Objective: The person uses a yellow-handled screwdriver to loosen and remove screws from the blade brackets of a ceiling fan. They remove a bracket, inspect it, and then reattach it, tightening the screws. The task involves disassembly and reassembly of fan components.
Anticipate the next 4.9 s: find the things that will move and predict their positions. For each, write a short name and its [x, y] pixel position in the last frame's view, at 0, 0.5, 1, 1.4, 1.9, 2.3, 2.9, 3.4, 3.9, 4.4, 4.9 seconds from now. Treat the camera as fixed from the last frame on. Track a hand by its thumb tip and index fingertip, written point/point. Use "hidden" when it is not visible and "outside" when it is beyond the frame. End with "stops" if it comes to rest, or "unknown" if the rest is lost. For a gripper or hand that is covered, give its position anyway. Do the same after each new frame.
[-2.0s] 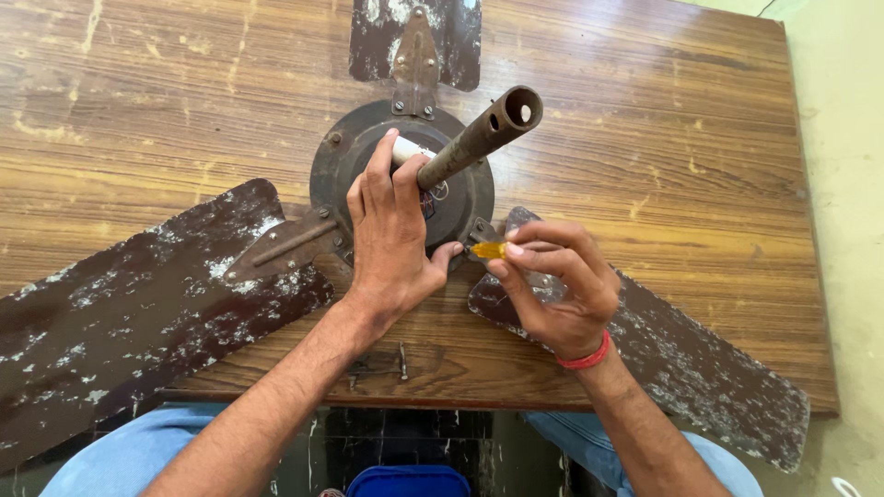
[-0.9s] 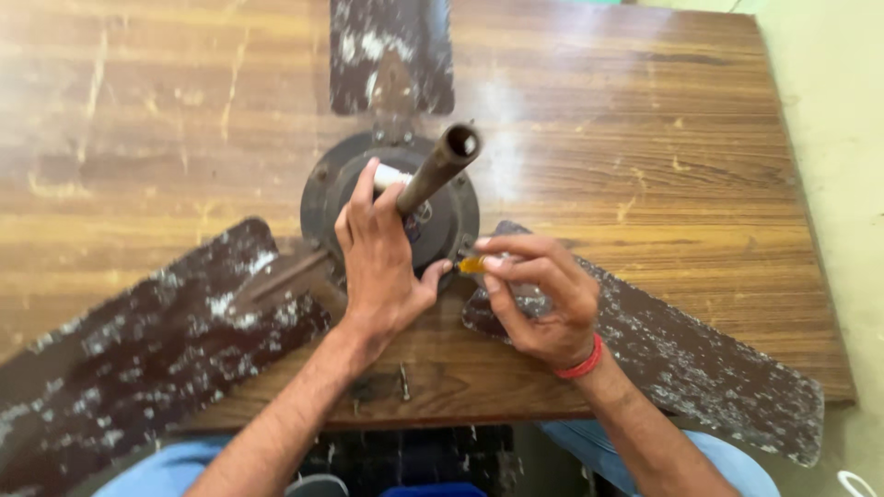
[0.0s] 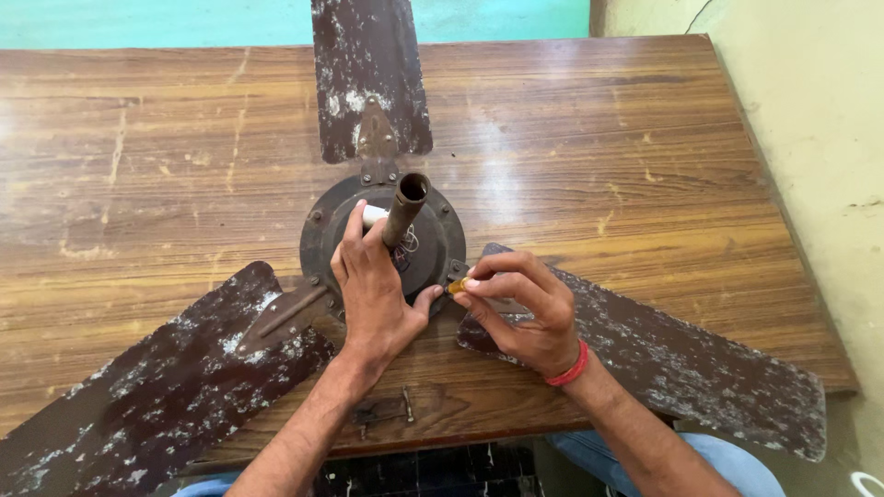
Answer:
right hand: [459, 297]/[470, 288] [460, 296]/[473, 287] [457, 290]/[468, 281] [451, 293]/[458, 286] [458, 289]/[460, 280] stops

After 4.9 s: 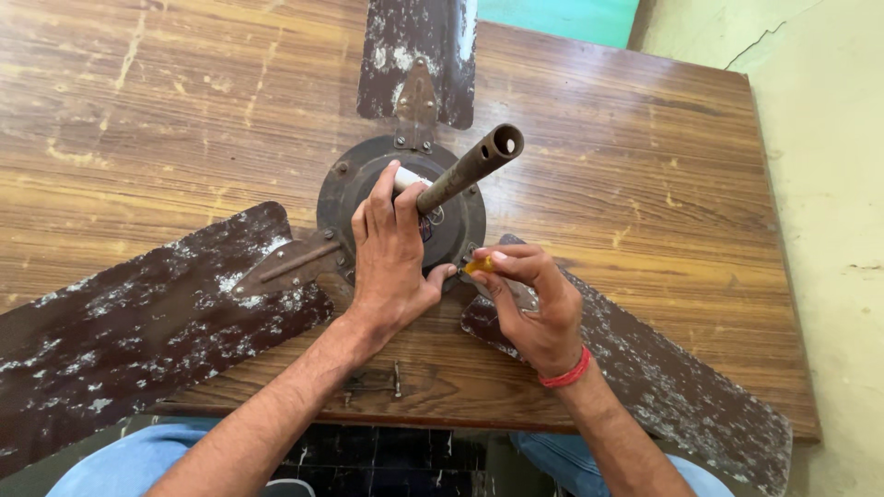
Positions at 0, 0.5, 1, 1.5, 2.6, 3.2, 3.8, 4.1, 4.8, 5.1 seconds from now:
yellow-handled screwdriver: [478, 266] [483, 270] [473, 307] [416, 347] [428, 384] stops
metal shackle bracket with rubber roller: [370, 381] [370, 381] [370, 381] [370, 381] [493, 266] [599, 97] [577, 97] [586, 100] [551, 98] [544, 96]
left hand: [450, 267]/[421, 182] [450, 270]/[422, 183] [446, 232]/[431, 183] [435, 214]/[428, 184] [482, 154]/[493, 121] [506, 150]/[517, 85] [503, 147]/[523, 69] [505, 146]/[527, 78] [514, 142]/[508, 69] [516, 155]/[508, 80]
right hand: [483, 274]/[495, 261] [483, 274]/[504, 266] [469, 299]/[478, 265] [423, 353]/[420, 327] [484, 296]/[527, 234] [588, 120]/[660, 39] [574, 117]/[638, 48] [573, 117]/[650, 69] [556, 132]/[619, 87] [550, 136]/[614, 77]

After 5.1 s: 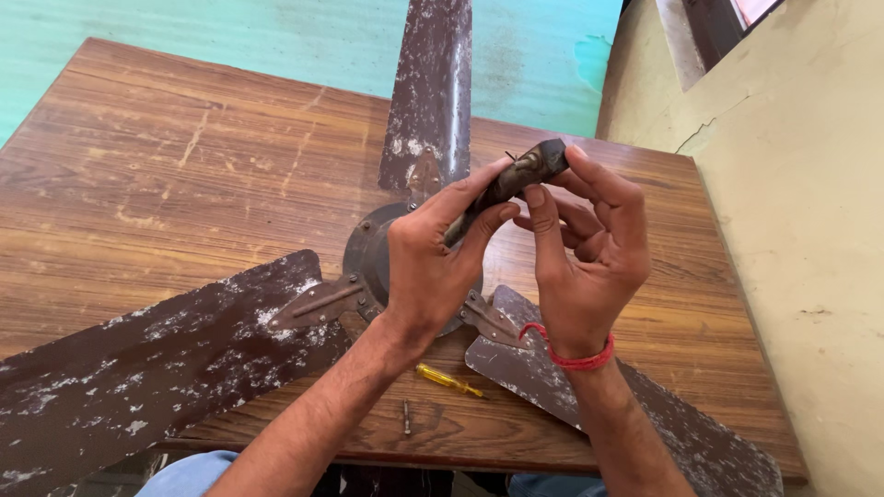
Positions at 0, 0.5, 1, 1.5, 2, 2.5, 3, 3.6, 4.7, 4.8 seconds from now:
metal bolt with nut: [406, 417] [406, 417] [406, 417] [469, 357] [547, 282] [566, 188] [547, 191] stops
left hand: [510, 210]/[502, 158] [501, 210]/[493, 168] [499, 207]/[486, 165] [499, 209]/[483, 167] [496, 210]/[485, 170] [501, 212]/[487, 171] [504, 213]/[494, 177] stops
right hand: [534, 196]/[575, 155] [525, 201]/[571, 151] [473, 299]/[470, 292] [402, 434]/[404, 418] [555, 266]/[537, 270] [569, 200]/[562, 177] [545, 197]/[547, 178] [545, 198]/[551, 182] [533, 204]/[551, 178] [531, 205]/[551, 181]

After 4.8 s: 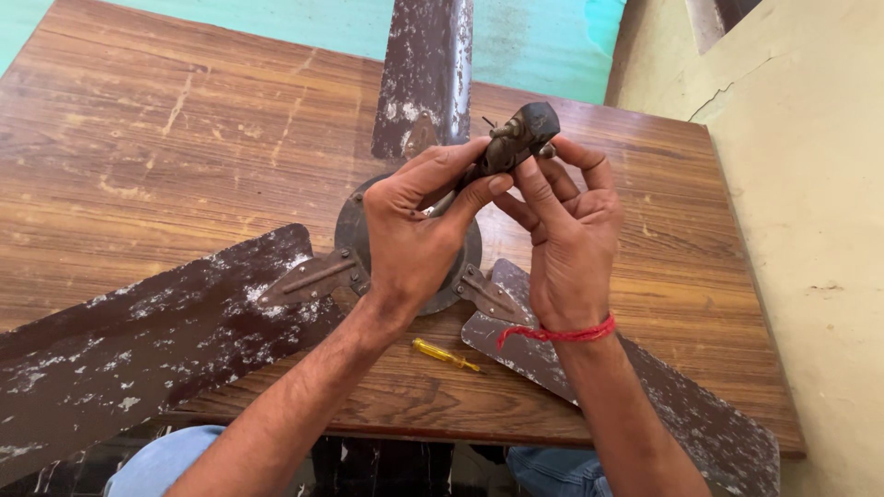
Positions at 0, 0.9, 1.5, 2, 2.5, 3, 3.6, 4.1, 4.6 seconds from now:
metal bolt with nut: [544, 150] [544, 154] [541, 154] [543, 150] [551, 152] [544, 158] [536, 170] stops
left hand: [502, 184]/[490, 140] [498, 187]/[489, 142] [500, 185]/[488, 141] [499, 186]/[487, 142] [499, 182]/[491, 141] [492, 181]/[488, 138] [490, 167]/[498, 128] [489, 168]/[495, 133] [485, 172]/[485, 132]
right hand: [529, 171]/[551, 145] [530, 170]/[554, 147] [532, 168]/[550, 144] [532, 170]/[552, 145] [550, 164]/[562, 144] [546, 168]/[558, 149] [542, 178]/[559, 162] stops

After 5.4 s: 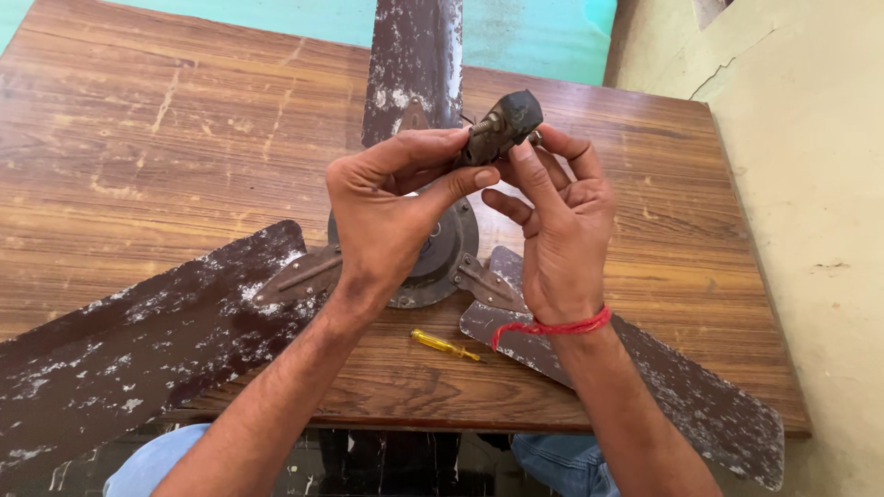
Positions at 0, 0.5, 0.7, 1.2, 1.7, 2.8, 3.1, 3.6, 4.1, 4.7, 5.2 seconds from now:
metal bolt with nut: [532, 138] [539, 136] [543, 135] [558, 143] [548, 178] [459, 182] [461, 178] [459, 175] [464, 175] [468, 169] [473, 166]
left hand: [480, 173]/[467, 135] [484, 178]/[469, 138] [482, 174]/[470, 135] [486, 177]/[473, 137] [490, 179]/[475, 136] [469, 186]/[473, 138] [466, 187]/[473, 138] [468, 182]/[472, 141] [464, 184]/[471, 142] [466, 186]/[474, 144] [450, 171]/[468, 142]
right hand: [527, 154]/[539, 131] [524, 154]/[542, 118] [529, 156]/[549, 124] [555, 156]/[581, 131] [547, 183]/[586, 178] [442, 216]/[447, 198] [442, 210]/[455, 185] [443, 209]/[457, 193] [455, 198]/[472, 182] [456, 183]/[505, 131] [460, 183]/[509, 132]

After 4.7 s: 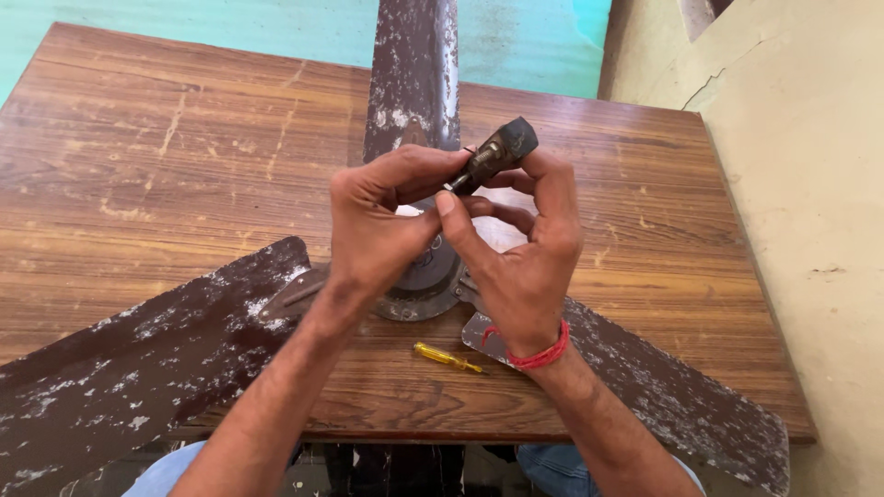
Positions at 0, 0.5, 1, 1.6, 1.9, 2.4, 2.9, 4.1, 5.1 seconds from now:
metal shackle bracket with rubber roller: [501, 149] [505, 146] [502, 141] [503, 142] [506, 144] [501, 138] [498, 151] [476, 142] [488, 160]
metal bolt with nut: [457, 184] [462, 180] [462, 177] [462, 176] [460, 174] [456, 170] [455, 171] [445, 163] hidden
left hand: [457, 199]/[463, 158] [440, 185]/[457, 157] [446, 174]/[460, 146] [445, 172]/[452, 161] [444, 167]/[451, 153] [443, 166]/[451, 149] [439, 166]/[436, 154] [449, 198]/[446, 161] [457, 194]/[452, 162]
right hand: [445, 197]/[492, 146] [450, 198]/[496, 146] [470, 196]/[494, 143] [480, 187]/[497, 149] [481, 188]/[501, 154] [481, 186]/[498, 156] [484, 191]/[501, 158] [473, 197]/[484, 147] [502, 175]/[494, 167]

